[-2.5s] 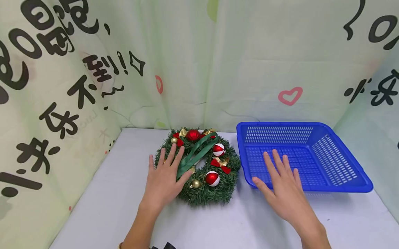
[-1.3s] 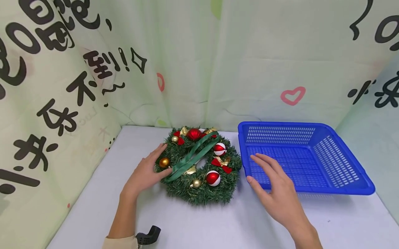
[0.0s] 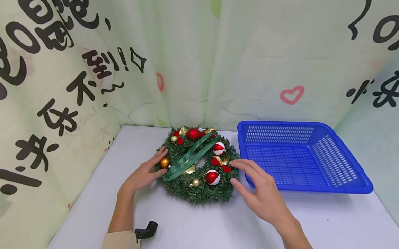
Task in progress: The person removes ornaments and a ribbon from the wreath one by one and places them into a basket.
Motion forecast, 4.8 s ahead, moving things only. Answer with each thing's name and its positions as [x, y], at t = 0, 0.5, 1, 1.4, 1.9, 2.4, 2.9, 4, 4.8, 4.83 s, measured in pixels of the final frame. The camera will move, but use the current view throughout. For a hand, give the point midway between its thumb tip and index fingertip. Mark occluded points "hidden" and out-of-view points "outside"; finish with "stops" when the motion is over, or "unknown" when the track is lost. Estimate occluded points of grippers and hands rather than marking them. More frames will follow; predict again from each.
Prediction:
red and white striped ball ornament: [213, 178] [213, 178] [213, 178] [213, 178] [213, 178] [213, 178] [212, 179] [215, 175] [225, 167] [226, 167]
right hand: [235, 171] [227, 165] [222, 165] [222, 168] [220, 172] [216, 175] [215, 178] [218, 173] [228, 167] [228, 166]

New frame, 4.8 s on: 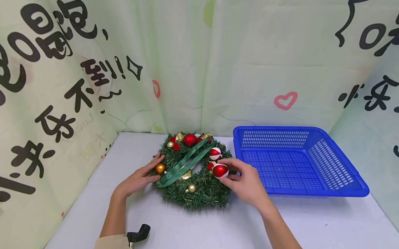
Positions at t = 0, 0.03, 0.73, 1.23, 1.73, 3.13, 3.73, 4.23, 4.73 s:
red and white striped ball ornament: [220, 171] [221, 171] [242, 162] [250, 162] [255, 164] [256, 175] [256, 182] [254, 181] [250, 177]
right hand: [224, 171] [224, 170] [244, 161] [252, 161] [258, 163] [259, 174] [258, 174] stops

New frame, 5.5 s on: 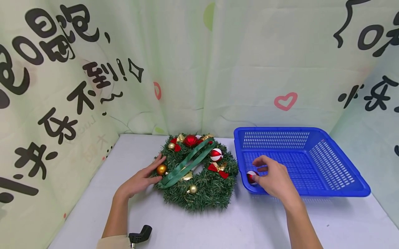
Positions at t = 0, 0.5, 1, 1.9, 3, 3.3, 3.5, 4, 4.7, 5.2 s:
right hand: [256, 170] [255, 167] [253, 164] [236, 168] [208, 183] [204, 185] [203, 186] [198, 188] stops

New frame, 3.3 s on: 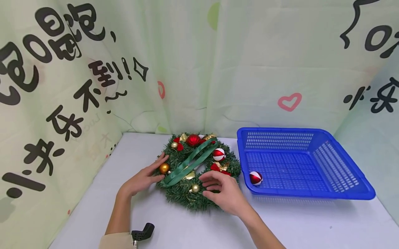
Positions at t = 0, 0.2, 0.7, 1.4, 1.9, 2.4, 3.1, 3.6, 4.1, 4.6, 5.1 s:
small pale gold ball ornament: [195, 188] [195, 188] [195, 188] [195, 188] [195, 189] [195, 189] [198, 188] [200, 185] [203, 182] [207, 179] [213, 173]
right hand: [206, 185] [205, 186] [201, 187] [199, 187] [199, 189] [200, 188] [202, 186] [205, 185] [208, 182] [212, 178] [219, 173]

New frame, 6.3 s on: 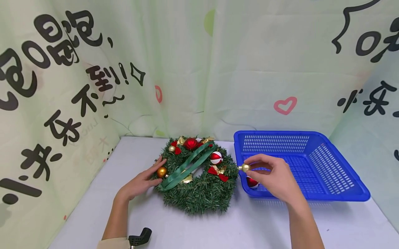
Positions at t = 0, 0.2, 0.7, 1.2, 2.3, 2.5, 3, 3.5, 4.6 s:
small pale gold ball ornament: [246, 167] [250, 168] [261, 168] [268, 168] [262, 173] [258, 177] [255, 181] [255, 183] hidden
right hand: [249, 167] [254, 168] [264, 167] [271, 166] [264, 172] [261, 176] [257, 180] stops

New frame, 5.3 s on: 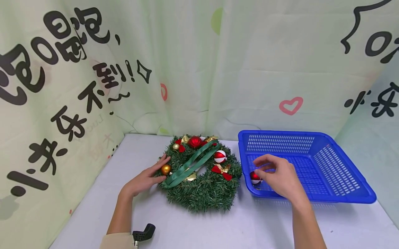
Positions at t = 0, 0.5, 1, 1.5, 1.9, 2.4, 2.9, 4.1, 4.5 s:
right hand: [259, 166] [251, 160] [239, 157] [229, 156] [226, 154] [223, 152] stops

